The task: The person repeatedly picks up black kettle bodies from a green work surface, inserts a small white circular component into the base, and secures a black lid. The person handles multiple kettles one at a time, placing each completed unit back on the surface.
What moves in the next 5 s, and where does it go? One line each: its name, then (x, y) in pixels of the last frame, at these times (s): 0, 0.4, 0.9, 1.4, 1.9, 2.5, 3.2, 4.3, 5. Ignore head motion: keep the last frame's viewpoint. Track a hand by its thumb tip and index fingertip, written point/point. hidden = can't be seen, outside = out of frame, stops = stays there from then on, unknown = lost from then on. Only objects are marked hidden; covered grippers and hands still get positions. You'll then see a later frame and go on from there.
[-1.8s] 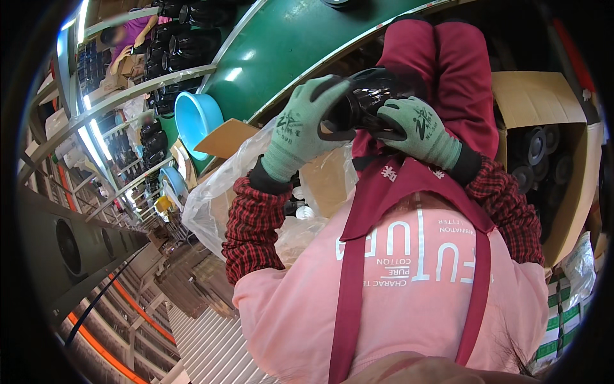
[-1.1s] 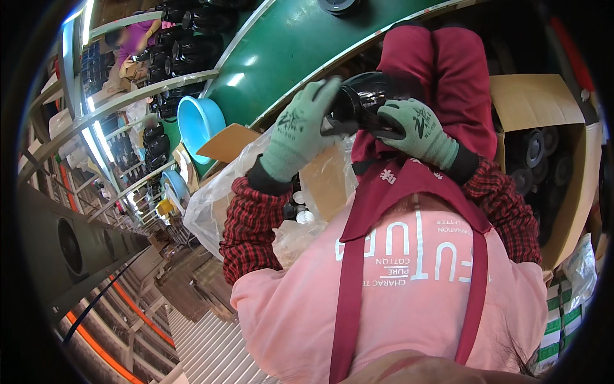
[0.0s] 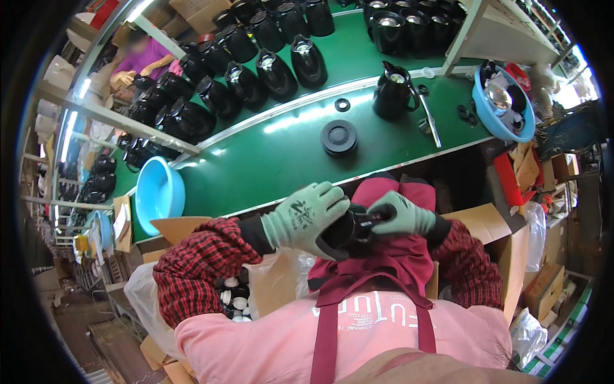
glossy black kettle: (351, 228) (347, 51) (343, 57) (343, 57) (343, 57) (343, 57) (343, 57) (343, 57) hidden
glossy black kettle: (388, 33) (388, 33) (388, 33) (389, 31) (380, 184) (310, 229) (310, 228) (352, 241) (346, 241)
round black base cap: (339, 136) (339, 136) (339, 136) (339, 136) (339, 136) (339, 135) (348, 208) (399, 216) (397, 229)
left hand: (339, 252)/(349, 199) (295, 142)/(272, 132) (310, 169)/(290, 154) (313, 168)/(295, 153) (341, 210)/(327, 175) (310, 255)/(301, 236) (317, 249)/(309, 227) (321, 246)/(320, 228) (320, 238)/(318, 214)
right hand: (373, 232)/(369, 220) (344, 54)/(346, 59) (355, 53)/(361, 55) (398, 35)/(396, 22) (413, 156)/(410, 149) (337, 161)/(333, 131) (348, 242)/(345, 177) (416, 212)/(383, 210) (394, 211)/(374, 205)

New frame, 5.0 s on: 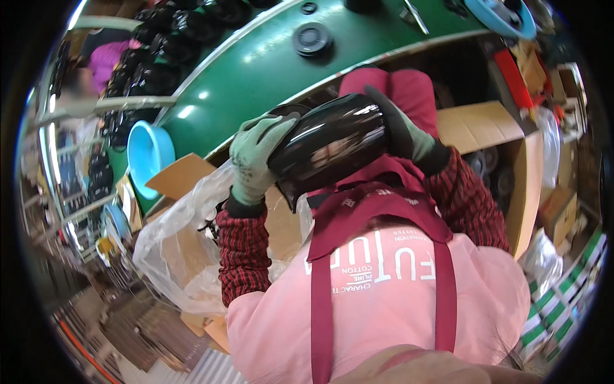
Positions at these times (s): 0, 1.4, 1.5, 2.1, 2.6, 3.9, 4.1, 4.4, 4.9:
glossy black kettle: (328, 144) (385, 155) (386, 156) (392, 165) (374, 156) (385, 118) (391, 117) (386, 129) (386, 129)
round black base cap: (386, 123) hidden hidden hidden hidden (386, 99) (394, 104) (386, 103) (397, 112)
metal T-handle wrench: (413, 15) (413, 15) (413, 15) (413, 15) (413, 15) (413, 15) (421, 25) (389, 77) (393, 84)
left hand: (295, 145)/(286, 119) (372, 201)/(377, 153) (373, 201)/(378, 157) (392, 205)/(389, 127) (358, 126)/(373, 104) (391, 138)/(371, 87) (397, 144)/(373, 91) (369, 76)/(365, 47) (385, 97)/(374, 89)
right hand: (377, 100)/(353, 99) (370, 166)/(358, 141) (369, 168)/(357, 142) (386, 171)/(382, 139) (377, 164)/(372, 131) (416, 44)/(415, 31) (419, 24)/(427, 19) (416, 86)/(401, 73) (408, 89)/(387, 76)

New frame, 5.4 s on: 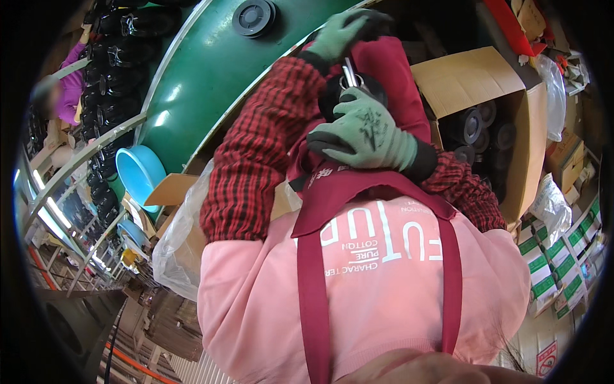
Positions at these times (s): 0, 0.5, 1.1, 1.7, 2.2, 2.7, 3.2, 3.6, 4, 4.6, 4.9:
glossy black kettle: (349, 100) (349, 100) (349, 100) (349, 100) (364, 91) (286, 75) (302, 131) (273, 122) (277, 117) (307, 118) (322, 116)
round black base cap: (357, 92) (351, 90) (351, 94) (351, 97) (373, 81) hidden hidden hidden hidden hidden hidden
metal T-handle wrench: (351, 77) (356, 72) (354, 70) (351, 67) outside outside stops
left hand: (373, 21)/(380, 18) (312, 47)/(279, 34) (329, 87)/(318, 77) (339, 65)/(355, 51) (363, 128)/(361, 69) (249, 78)/(290, 66) (298, 139)/(299, 127) (305, 161)/(279, 116) (306, 162)/(280, 115) (258, 172)/(239, 162) (251, 199)/(235, 203)
right hand: (325, 149)/(324, 140) (332, 47)/(318, 38) (288, 62)/(284, 55) (363, 86)/(381, 77) outside (340, 87)/(322, 39) (351, 138)/(348, 111) (348, 150)/(340, 118) (355, 146)/(341, 113) (372, 117)/(357, 96) (375, 99)/(366, 78)

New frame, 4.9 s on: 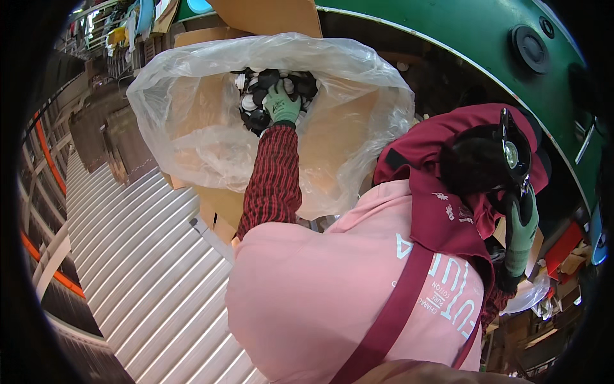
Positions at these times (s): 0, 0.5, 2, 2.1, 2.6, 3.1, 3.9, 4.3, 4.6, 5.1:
glossy black kettle: (483, 161) (486, 163) (476, 161) (478, 164) (472, 157) (489, 159) (483, 156) (487, 152) (485, 152) (478, 175)
black kettle lid with white stopper: hidden hidden (512, 176) (512, 174) (509, 165) (521, 173) (516, 166) (520, 167) (508, 158) hidden
left hand: (298, 96)/(278, 82) (299, 81)/(277, 69) (483, 169)/(505, 114) (486, 169)/(502, 107) (480, 153)/(499, 103) (476, 158)/(506, 116) (473, 148)/(503, 109) (467, 141)/(530, 113) (479, 126)/(518, 90) (455, 174)/(503, 162)
right hand: (508, 199)/(517, 180) (488, 197)/(503, 180) (480, 172)/(495, 159) (481, 172)/(493, 164) (473, 164)/(492, 149) (468, 170)/(487, 162) (466, 166)/(485, 157) (467, 165)/(487, 155) (467, 165)/(486, 157) (471, 179)/(487, 162)

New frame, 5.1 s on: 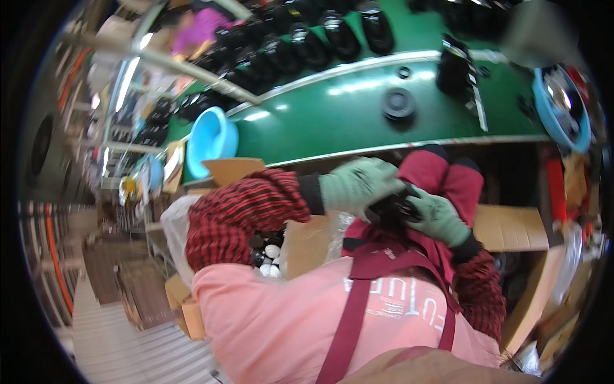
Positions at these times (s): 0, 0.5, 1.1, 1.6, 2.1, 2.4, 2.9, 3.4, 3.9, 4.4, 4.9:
glossy black kettle: (391, 209) (390, 193) (403, 71) (403, 28) stops
glossy black kettle: hidden (450, 9) (450, 9) (450, 9) (452, 14) outside (386, 200) (386, 199) (391, 189) (355, 193) (356, 181)
round black base cap: (398, 104) (398, 104) (398, 104) (398, 104) (398, 104) (398, 104) (398, 104) (398, 104) (398, 104) (400, 104) (406, 119)
black kettle lid with white stopper: hidden hidden (412, 36) (397, 3) stops
left hand: (374, 219)/(399, 188) (396, 200)/(386, 159) (359, 84)/(343, 66) (356, 137)/(339, 122) (359, 138)/(345, 121) (351, 114)/(345, 108) (365, 218)/(371, 204) (356, 200)/(366, 194) (365, 194)/(370, 178) (355, 212)/(357, 198) (363, 194)/(366, 173)
right hand: (404, 221)/(407, 201) (393, 212)/(402, 196) (428, 64)/(432, 62) (396, 12)/(415, 10) (451, 8)/(451, 6) (450, 6)/outside (420, 220)/(422, 204) (421, 199)/(412, 171) (420, 188)/(418, 159) (394, 107)/(403, 73) (402, 137)/(402, 92)

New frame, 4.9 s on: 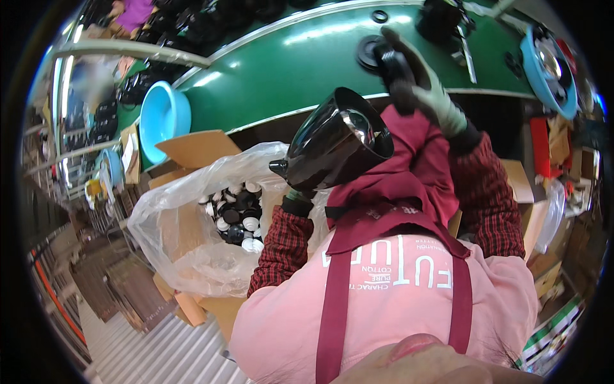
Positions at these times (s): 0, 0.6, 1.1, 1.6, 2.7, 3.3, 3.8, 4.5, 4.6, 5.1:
glossy black kettle: (335, 142) (376, 164) (400, 172) (395, 169) (408, 167) (398, 162) (436, 157) (440, 179) (446, 189) (463, 169)
round black base cap: (395, 69) (441, 159) (442, 149) (459, 181) (455, 169) (457, 172) hidden hidden hidden hidden
left hand: (344, 155)/(346, 132) (372, 175)/(378, 143) (365, 163)/(354, 125) (344, 152)/(347, 123) (375, 157)/(382, 127) (358, 152)/(368, 127) (414, 185)/(421, 99) (440, 219)/(448, 190) (448, 232)/(460, 193) (427, 214)/(443, 149)
right hand: (391, 91)/(387, 37) (412, 199)/(433, 126) (442, 137)/(425, 110) (467, 152)/(431, 152) (451, 152)/(435, 125) (457, 158)/(449, 126) (442, 156)/(429, 129) (428, 181)/(422, 149) (437, 184)/(420, 157) (486, 151)/(469, 129)

